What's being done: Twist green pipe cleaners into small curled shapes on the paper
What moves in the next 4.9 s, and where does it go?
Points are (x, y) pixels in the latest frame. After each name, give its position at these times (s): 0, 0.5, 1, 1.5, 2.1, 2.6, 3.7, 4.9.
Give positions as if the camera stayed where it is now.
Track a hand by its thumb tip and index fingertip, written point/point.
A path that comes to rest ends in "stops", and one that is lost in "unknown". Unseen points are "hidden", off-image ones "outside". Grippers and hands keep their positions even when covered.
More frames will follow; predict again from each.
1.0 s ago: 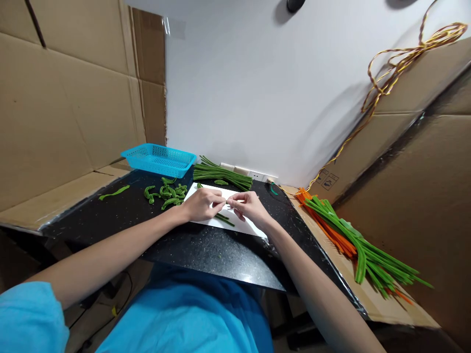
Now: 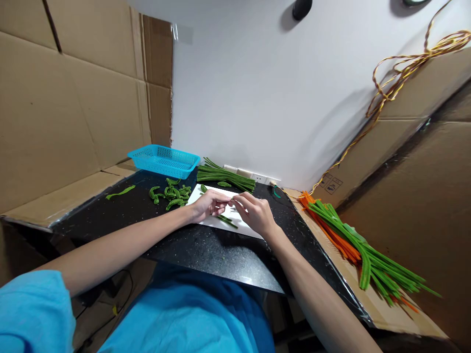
left hand: (232, 199)/(229, 206) (234, 199)/(225, 208) (236, 199)/(232, 206) (232, 200)/(228, 209) (224, 205)/(222, 211) (228, 202)/(224, 210) stops

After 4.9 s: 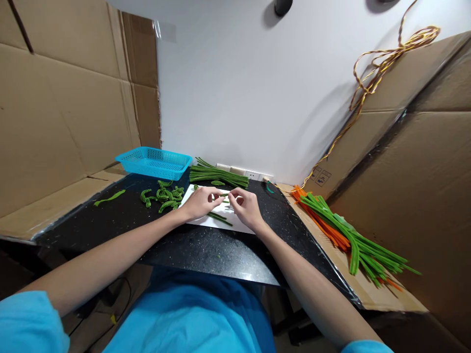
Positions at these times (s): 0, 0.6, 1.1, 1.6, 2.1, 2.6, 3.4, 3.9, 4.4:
left hand: (224, 199)/(224, 200) (226, 198)/(224, 206) (228, 197)/(221, 208) (225, 203)/(218, 212) (226, 197)/(221, 206) (224, 203)/(221, 210) (226, 204)/(223, 210) (226, 196)/(222, 202) (227, 202)/(223, 203)

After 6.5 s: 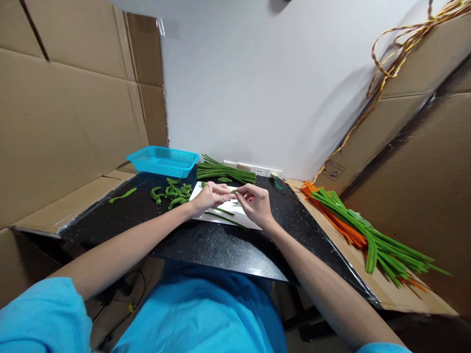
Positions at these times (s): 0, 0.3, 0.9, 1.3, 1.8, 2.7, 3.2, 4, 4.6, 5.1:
small curled green pipe cleaner: (234, 192) (235, 191) (230, 187) (224, 179) (218, 177) (186, 173) (190, 174) (194, 179) (192, 178) hidden
short green pipe cleaner piece: (224, 211) (224, 211) (224, 211) (224, 211) (212, 209) (222, 202) stops
left hand: (237, 198)/(235, 200) (238, 196)/(236, 199) (229, 185)/(228, 193) (227, 176)/(223, 189) (220, 173)/(217, 181) (186, 176)/(182, 182) (189, 176)/(188, 181) (195, 181)/(193, 185) (193, 179)/(188, 185) (183, 174)/(175, 184)
right hand: (236, 193)/(235, 196) (236, 191)/(235, 193) (237, 195)/(233, 194) (227, 206)/(223, 204) (229, 209)/(226, 211) (251, 191)/(250, 196) (251, 192)/(250, 199) (249, 194)/(247, 199) (245, 197)/(244, 200) (244, 197)/(243, 201)

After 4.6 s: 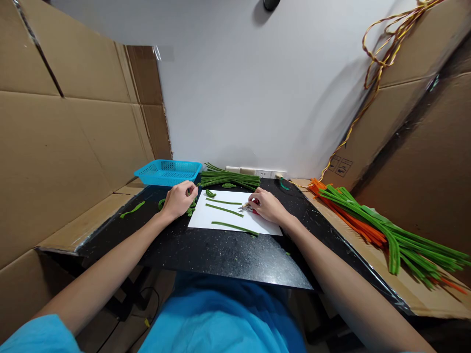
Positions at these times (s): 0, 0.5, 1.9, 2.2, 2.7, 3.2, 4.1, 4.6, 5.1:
long green pipe cleaner: hidden hidden hidden hidden hidden (243, 167) (250, 191) (250, 190) (242, 195)
left hand: (196, 188)/(193, 195) (187, 184)/(180, 195) (204, 189)/(202, 192) (211, 181)/(210, 179) (209, 175)/(209, 176) (216, 179)/(213, 182) (237, 207)/(235, 208) (234, 201)/(234, 202) (233, 201)/(229, 202)
right hand: (250, 202)/(249, 205) (249, 202)/(249, 206) (250, 201)/(250, 202) (250, 201)/(250, 203) (250, 201)/(250, 203) (253, 190)/(251, 181) (260, 182)/(259, 182) (253, 190)/(248, 186) (243, 200)/(237, 194)

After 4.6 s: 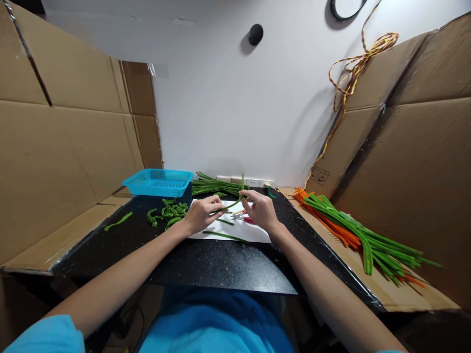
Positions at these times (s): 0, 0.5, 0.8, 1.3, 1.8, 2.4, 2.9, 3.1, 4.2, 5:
long green pipe cleaner: (240, 199) (232, 204) (233, 205) (233, 209) (236, 204) (228, 193) (222, 204) stops
left hand: (224, 210)/(225, 210) (223, 209)/(220, 211) (221, 220)/(224, 217) (220, 213)/(226, 210) (206, 203)/(213, 185) (215, 197)/(217, 191) (217, 191)/(223, 199) (216, 191)/(221, 198) (212, 194)/(216, 199) (214, 194)/(216, 198)
right hand: (243, 199)/(238, 195) (233, 209)/(228, 203) (233, 212)/(229, 206) (232, 211)/(231, 212) (233, 206)/(234, 208) (235, 203)/(240, 214) (229, 213)/(234, 222) (228, 213)/(231, 221) (227, 213)/(226, 215) (227, 216)/(228, 220)

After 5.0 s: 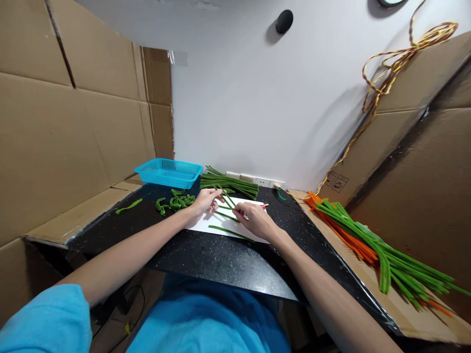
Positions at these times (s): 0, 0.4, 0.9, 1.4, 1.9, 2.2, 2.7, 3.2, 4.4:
right hand: (235, 213)/(236, 217) (235, 214)/(236, 219) (236, 211)/(235, 215) (237, 210)/(235, 214) (243, 208)/(240, 213) (246, 207)/(243, 209) (244, 207)/(240, 211) (238, 207)/(235, 206) (238, 208)/(240, 208)

